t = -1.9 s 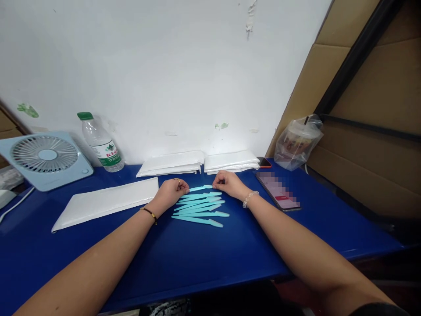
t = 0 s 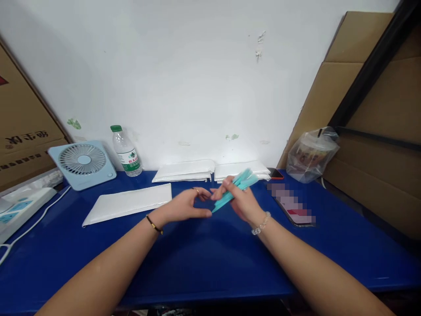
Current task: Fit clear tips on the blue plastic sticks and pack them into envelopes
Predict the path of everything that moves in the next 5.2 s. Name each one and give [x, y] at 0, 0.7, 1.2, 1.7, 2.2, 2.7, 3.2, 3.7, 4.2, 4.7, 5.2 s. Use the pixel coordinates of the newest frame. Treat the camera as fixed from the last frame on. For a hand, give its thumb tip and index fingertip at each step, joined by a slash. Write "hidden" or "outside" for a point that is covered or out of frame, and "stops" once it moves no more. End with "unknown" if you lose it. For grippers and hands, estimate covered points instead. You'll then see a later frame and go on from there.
bunch of blue plastic sticks: [235, 189] [229, 182] [233, 181] [250, 168] [225, 124] hidden hidden hidden hidden hidden hidden
white padded envelope: [130, 202] [161, 192] [194, 193] [196, 190] [185, 212] [170, 225] [185, 230] [202, 188] [184, 163] [188, 162] [188, 162]
white padded envelope: [239, 167] [239, 167] [239, 167] [239, 167] [239, 167] [239, 167] [239, 167] [239, 167] [239, 167] [227, 168] [185, 177]
left hand: [209, 213]/[210, 197] [164, 163]/[162, 162] [181, 182]/[161, 149] [202, 207]/[208, 174] [191, 225]/[219, 189] [179, 222]/[215, 190] [199, 186]/[206, 186] [174, 166]/[201, 179] [165, 171]/[158, 163] [169, 175]/[165, 166] [199, 184]/[191, 170]
right hand: [224, 181]/[219, 190] [215, 188]/[215, 187] [220, 191]/[234, 192] [237, 167]/[238, 179] [203, 102]/[196, 140] [177, 167]/[174, 157] [209, 196]/[196, 172] [233, 174]/[235, 184] [207, 155]/[208, 163] [244, 171]/[238, 168] [224, 188]/[215, 179]

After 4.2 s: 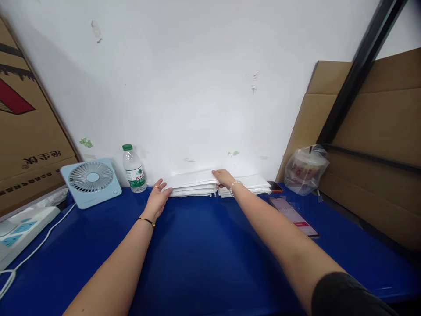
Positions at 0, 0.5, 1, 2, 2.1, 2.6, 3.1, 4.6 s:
white padded envelope: [247, 181] [235, 184] [213, 195] [200, 197] [198, 194] [179, 175] [157, 219] [143, 228]
bunch of blue plastic sticks: hidden hidden hidden hidden [231, 212] [219, 217] [218, 224] [233, 229]
left hand: [173, 187]/[166, 178] [177, 191]/[173, 181] [211, 200]/[200, 186] [182, 180]/[175, 172] [180, 177]/[173, 170] [172, 153]/[166, 142] [192, 215]/[189, 189] [210, 204]/[209, 206]
right hand: [212, 170]/[214, 178] [247, 186]/[241, 182] [232, 203]/[224, 194] [219, 231]/[217, 195] [218, 227]/[216, 196] [220, 225]/[216, 211] [227, 232]/[218, 219] [233, 200]/[238, 204]

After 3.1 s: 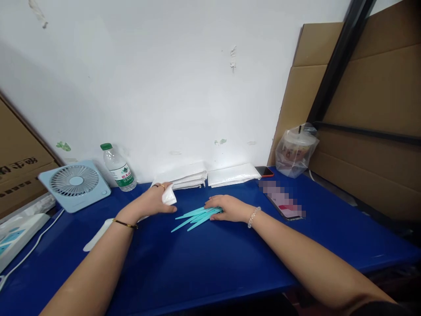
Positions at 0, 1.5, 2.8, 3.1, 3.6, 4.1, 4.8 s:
white padded envelope: [132, 219] [126, 228] stops
bunch of blue plastic sticks: [197, 217] [212, 221] stops
left hand: [175, 210]/[174, 184] [198, 196]/[198, 197] [209, 207]/[204, 210] [207, 201]/[204, 204] [204, 200]/[205, 194] [208, 202]/[207, 204] [206, 201]/[206, 196]
right hand: [212, 222]/[204, 210] [220, 190]/[226, 193] [216, 207]/[218, 205] [218, 199]/[220, 199] [217, 204]/[219, 201] [217, 201]/[220, 199] [222, 211]/[224, 209]

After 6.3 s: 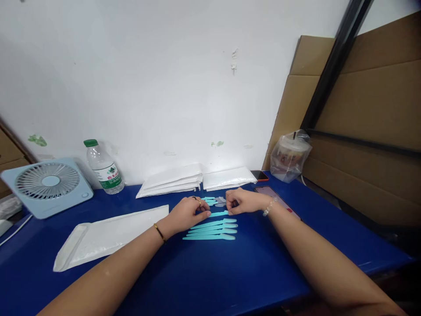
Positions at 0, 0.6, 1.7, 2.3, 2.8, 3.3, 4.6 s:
blue plastic stick: [209, 238] [209, 238] [209, 238] [209, 238] [209, 238] [209, 238] [202, 208]
left hand: [209, 212]/[209, 211] [198, 208]/[198, 204] [201, 211]/[201, 209] [198, 209]/[199, 207] [208, 226]/[205, 226] [210, 231]/[205, 223] [199, 212]/[197, 220]
right hand: [229, 215]/[231, 214] [225, 203]/[226, 203] [228, 220]/[228, 216] [227, 202]/[228, 200] [226, 223]/[227, 222] [226, 200]/[226, 201] [219, 200]/[219, 200]

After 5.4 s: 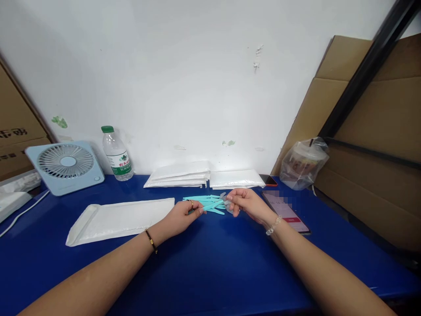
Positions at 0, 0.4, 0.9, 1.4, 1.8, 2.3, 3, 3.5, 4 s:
blue plastic stick: [209, 206] [208, 207] [208, 207] [209, 207] [210, 211] [210, 211] [206, 227] stops
left hand: [204, 209]/[201, 218] [204, 210]/[202, 215] [204, 210]/[202, 215] [203, 211]/[201, 215] [205, 213]/[203, 218] [205, 213]/[203, 218] [198, 212]/[195, 213] stops
right hand: [227, 197]/[227, 200] [227, 202]/[224, 198] [226, 201]/[225, 204] [226, 201]/[226, 203] [225, 203]/[226, 206] [223, 209]/[223, 210] [235, 212]/[235, 213] [238, 203]/[234, 203] [238, 190]/[239, 194]

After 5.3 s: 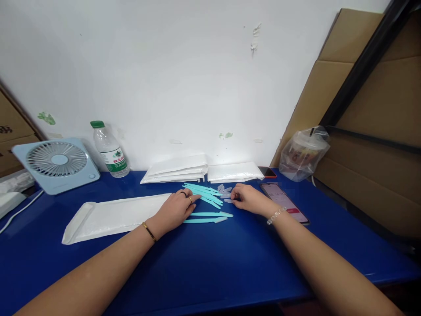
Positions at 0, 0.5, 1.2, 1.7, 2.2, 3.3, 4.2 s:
blue plastic stick: hidden hidden hidden [201, 199] [206, 198] [208, 207] hidden
left hand: [195, 203]/[201, 198] [195, 204]/[192, 207] [200, 207]/[197, 209] [198, 202]/[200, 191] [197, 197]/[195, 205] [201, 202]/[202, 204] [192, 198]/[189, 201]
right hand: [235, 202]/[234, 203] [237, 205]/[235, 205] [225, 210]/[224, 211] [220, 200]/[221, 201] [236, 191]/[235, 190] [226, 202]/[224, 202] [230, 197]/[230, 201]

